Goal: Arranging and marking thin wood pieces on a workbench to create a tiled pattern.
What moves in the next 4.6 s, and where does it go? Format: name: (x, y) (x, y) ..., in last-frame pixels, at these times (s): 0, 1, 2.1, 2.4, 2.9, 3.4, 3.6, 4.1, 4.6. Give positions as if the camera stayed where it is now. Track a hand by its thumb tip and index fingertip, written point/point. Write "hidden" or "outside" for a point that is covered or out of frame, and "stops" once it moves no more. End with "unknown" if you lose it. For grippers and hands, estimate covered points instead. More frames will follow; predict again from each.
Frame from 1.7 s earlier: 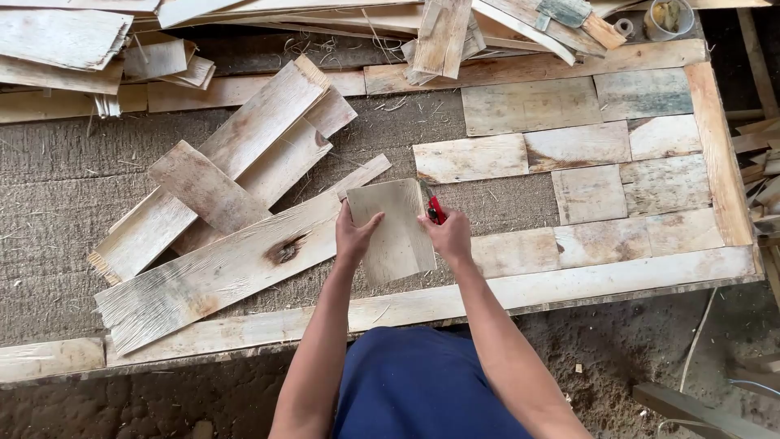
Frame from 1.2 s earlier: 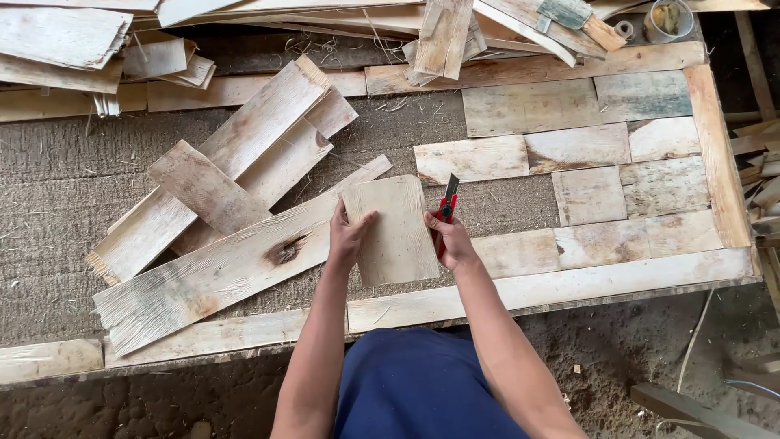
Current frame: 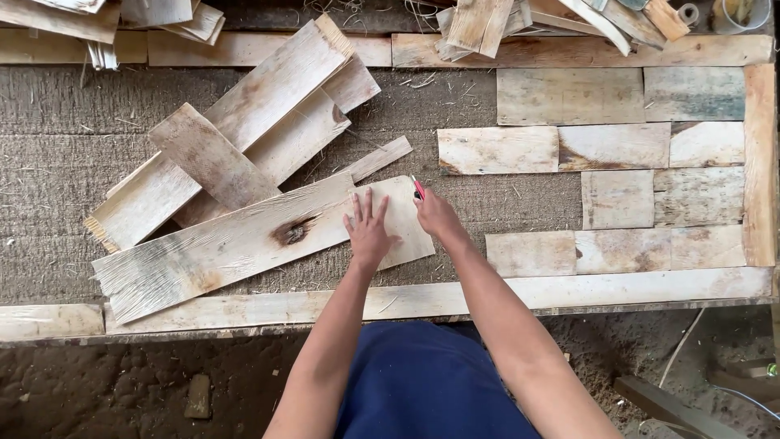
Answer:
red utility knife: (419, 191) (418, 192) (428, 221) (428, 229) (430, 232) (434, 240) (434, 242) (436, 252) (443, 267)
left hand: (400, 242)/(387, 197) (401, 239)/(388, 197) (413, 246)/(409, 210) (413, 247)/(408, 211) (417, 244)/(410, 209) (419, 243)/(411, 209) stops
right hand: (413, 203)/(421, 206) (411, 205)/(423, 206) (420, 222)/(433, 221) (422, 238)/(432, 234) (422, 245)/(433, 237) (426, 252)/(436, 247) (426, 254)/(435, 251) (430, 261)/(438, 260) (438, 279)/(445, 277)

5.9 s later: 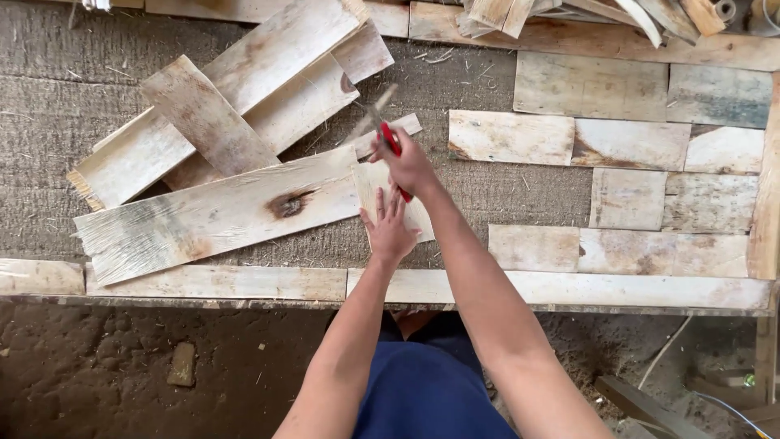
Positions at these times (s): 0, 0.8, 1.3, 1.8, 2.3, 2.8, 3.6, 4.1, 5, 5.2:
red utility knife: (391, 143) (428, 206) (430, 210) (432, 217) (433, 224) (435, 237) (440, 255) (464, 252) (441, 189) (452, 168)
long narrow wood sliver: (372, 115) (341, 130) stops
short thin wood sliver: hidden hidden hidden hidden hidden (431, 215) (444, 238) (393, 169) stops
right hand: (374, 144)/(376, 140) (419, 214)/(430, 217) (416, 225)/(427, 224) (415, 224)/(427, 229) (424, 237)/(432, 236) (428, 247)/(436, 248) (434, 263)/(442, 267) (458, 254)/(460, 262) (423, 197)/(427, 198) (434, 170)/(437, 181)

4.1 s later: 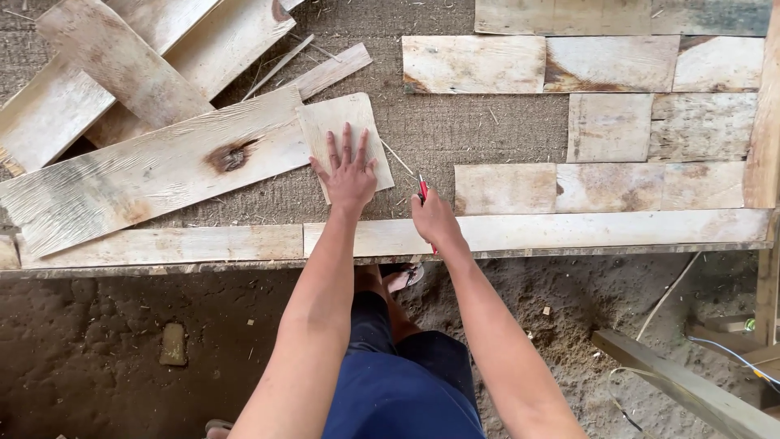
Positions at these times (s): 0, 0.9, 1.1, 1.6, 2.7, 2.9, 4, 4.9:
red utility knife: (423, 195) (395, 127) (402, 100) (384, 142) (389, 168) (392, 179) (415, 193) (403, 184)
left hand: (374, 156)/(366, 129) (376, 157)/(367, 130) (374, 158)/(367, 130) (369, 167)/(367, 128) (375, 163)/(367, 125) (374, 162)/(366, 125) (347, 166)/(348, 143) (316, 154)/(314, 126)
right hand: (415, 196)/(421, 208) (375, 138)/(381, 139) (381, 102)/(387, 117) (376, 153)/(391, 156) (377, 184)/(390, 187) (384, 192)/(396, 194) (401, 196)/(405, 203) (384, 189)/(390, 188)

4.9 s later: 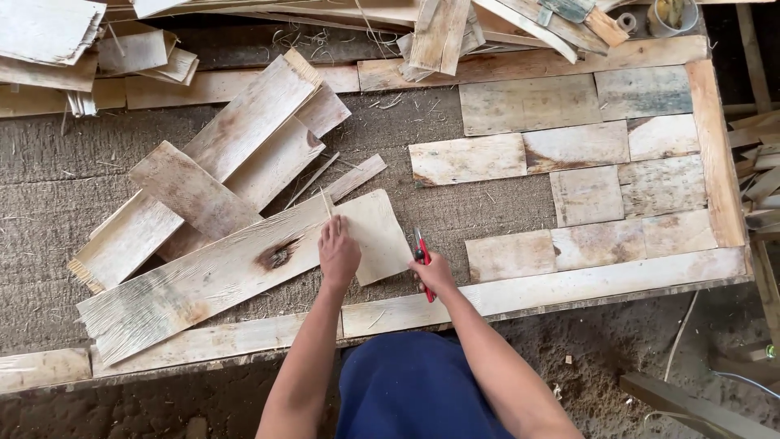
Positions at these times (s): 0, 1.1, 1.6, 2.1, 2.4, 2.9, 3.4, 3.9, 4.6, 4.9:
small pale wood veneer piece with rounded corner: (372, 238) (412, 229) (406, 244) (416, 219) (484, 208) (517, 204) stops
red utility knife: (424, 260) (501, 197) (490, 190) (492, 199) (550, 202) (572, 198) (565, 196) (566, 197) (577, 200) (577, 199)
left hand: (348, 243)/(344, 221) (372, 247)/(377, 242) (368, 268)/(374, 263) (376, 238)/(374, 228) (441, 223)/(434, 210) (482, 221)/(472, 206) (484, 221)/(473, 205) (484, 224)/(472, 205) (482, 222)/(474, 208) (478, 220)/(472, 204)
right hand: (409, 266)/(413, 264) (492, 207)/(497, 208) (482, 202)/(486, 207) (476, 204)/(474, 202) (532, 205)/(533, 199) (559, 204)/(556, 198) (558, 202)/(554, 198) (560, 205)/(556, 203) (570, 208)/(568, 208) (568, 204)/(567, 204)

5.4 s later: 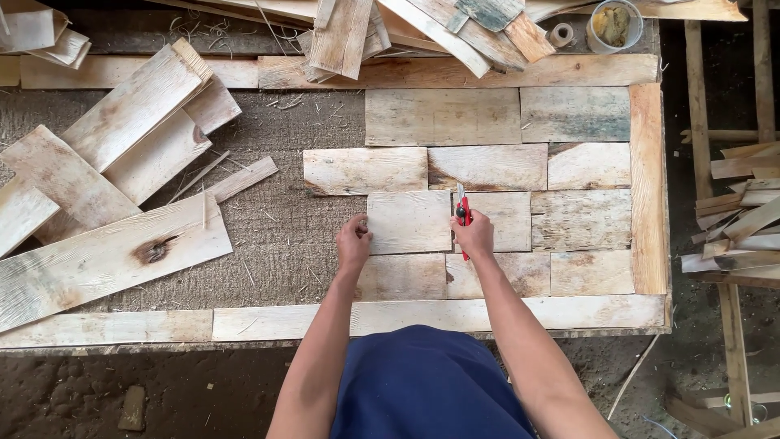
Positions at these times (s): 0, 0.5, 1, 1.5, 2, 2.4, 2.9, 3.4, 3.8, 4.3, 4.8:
red utility knife: (464, 217) (468, 218) (468, 218) (466, 213) (438, 204) (440, 205) (450, 197) (457, 204) (460, 208) (466, 212) (468, 215)
left hand: (371, 236)/(366, 218) (371, 237)/(368, 219) (372, 238)/(368, 219) (375, 232)/(368, 214) (405, 238)/(401, 200) (403, 240)/(401, 200) (390, 233)/(369, 212) (384, 230)/(366, 213) stops
right hand: (452, 223)/(455, 221) (455, 225)/(458, 222) (456, 226)/(457, 222) (458, 223)/(457, 219) (438, 218)/(438, 192) (438, 218)/(438, 194) (445, 210)/(452, 190) (451, 214)/(457, 207) (454, 222)/(460, 215) (458, 229)/(463, 220) (458, 229)/(464, 224)

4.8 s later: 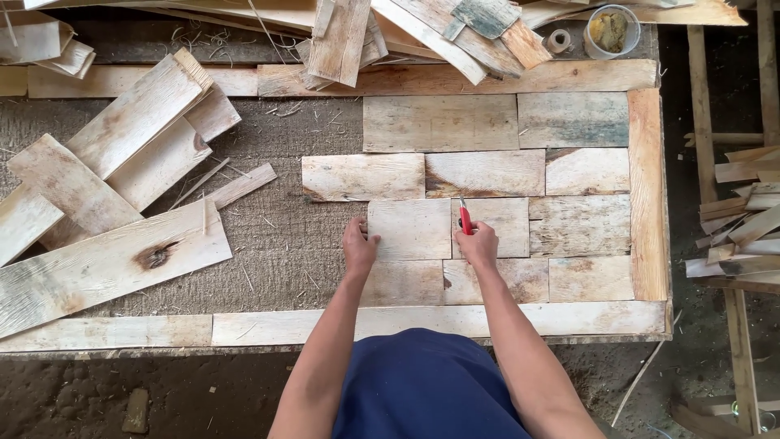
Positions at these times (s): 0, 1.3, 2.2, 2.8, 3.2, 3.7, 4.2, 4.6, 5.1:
small pale wood veneer piece with rounded corner: (409, 229) (345, 252) (261, 248) stops
red utility knife: (466, 221) (402, 241) (325, 255) (298, 246) (297, 249) (302, 270) (313, 290) (301, 255) (297, 243)
left hand: (378, 238)/(365, 222) (308, 225)/(307, 215) (265, 271)/(255, 246) (284, 274)/(277, 244) stops
right hand: (456, 236)/(462, 230) (388, 249)/(393, 241) (305, 258)/(316, 259) (288, 255)/(307, 253) (286, 260)/(306, 260) (290, 280)/(310, 282) (299, 295)/(313, 301) (287, 263)/(309, 258) (288, 254)/(308, 247)

